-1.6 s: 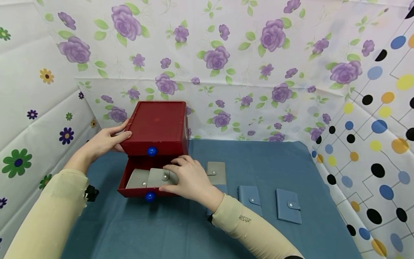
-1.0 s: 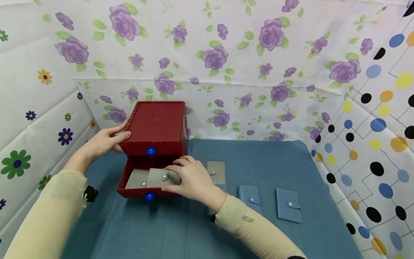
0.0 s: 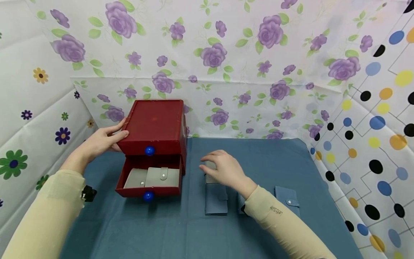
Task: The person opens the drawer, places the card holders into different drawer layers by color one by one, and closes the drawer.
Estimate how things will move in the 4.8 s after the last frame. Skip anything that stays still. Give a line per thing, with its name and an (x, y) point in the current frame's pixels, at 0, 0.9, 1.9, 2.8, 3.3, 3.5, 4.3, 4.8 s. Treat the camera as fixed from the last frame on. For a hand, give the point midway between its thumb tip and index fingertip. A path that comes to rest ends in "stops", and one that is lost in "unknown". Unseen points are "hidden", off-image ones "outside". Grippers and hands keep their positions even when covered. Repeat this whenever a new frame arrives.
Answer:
grey card holder: (212, 173) (214, 172) (215, 175) (215, 173) (219, 168) (220, 169) (225, 166) (225, 166)
right hand: (198, 164) (217, 167) (208, 172) (211, 166) (219, 165) (220, 166) (224, 165) (226, 165)

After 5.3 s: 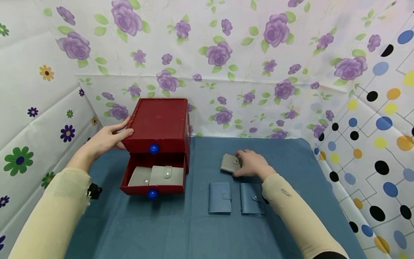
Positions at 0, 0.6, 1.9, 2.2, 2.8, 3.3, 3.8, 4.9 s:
grey card holder: (232, 164) (232, 162) (216, 163) (212, 163) (205, 162) (196, 164) (186, 167) (165, 170)
right hand: (231, 163) (231, 162) (216, 164) (212, 163) (205, 164) (197, 165) (187, 167) (167, 171)

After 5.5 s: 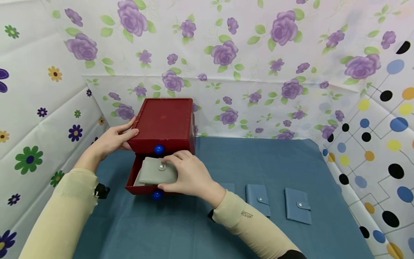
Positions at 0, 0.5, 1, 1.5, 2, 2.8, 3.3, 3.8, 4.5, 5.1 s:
red drawer with blue knob: (159, 181) (159, 181) (159, 181) (159, 181) (159, 181) (159, 181) (159, 181) (160, 180) (160, 178) (163, 168)
right hand: (160, 173) (156, 172) (157, 175) (158, 175) (159, 176) (170, 211) (159, 207) (153, 197) (154, 193) (157, 179)

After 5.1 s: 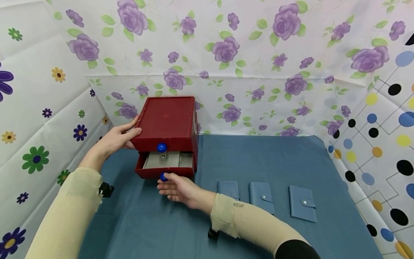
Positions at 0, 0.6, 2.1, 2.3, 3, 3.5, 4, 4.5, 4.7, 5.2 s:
red drawer with blue knob: (166, 167) (168, 158) stops
red drawer with blue knob: hidden (157, 168) (171, 168) (170, 168) (170, 172) (170, 177) (168, 181) stops
right hand: (160, 177) (163, 161) (169, 169) (170, 167) (166, 177) (166, 185) (162, 192) (161, 198) stops

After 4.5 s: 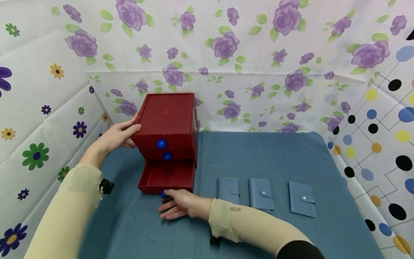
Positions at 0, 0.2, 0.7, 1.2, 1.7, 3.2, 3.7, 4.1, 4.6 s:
right hand: (161, 195) (161, 195) (162, 196) (164, 197) (173, 198) (224, 194) (221, 194) stops

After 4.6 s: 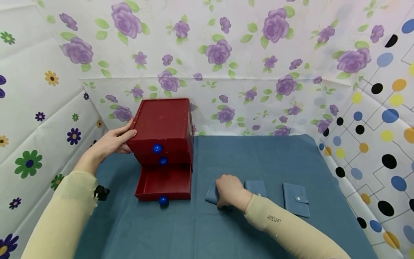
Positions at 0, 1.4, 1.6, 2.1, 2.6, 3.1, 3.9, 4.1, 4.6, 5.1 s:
blue card holder: (217, 194) (219, 194) (219, 193) (218, 192) (212, 186) (198, 180) (178, 178) (176, 178) (172, 178) (169, 180)
right hand: (217, 196) (220, 194) (219, 193) (218, 191) (212, 182) (198, 178) (179, 177) (177, 176) (173, 176) (169, 178)

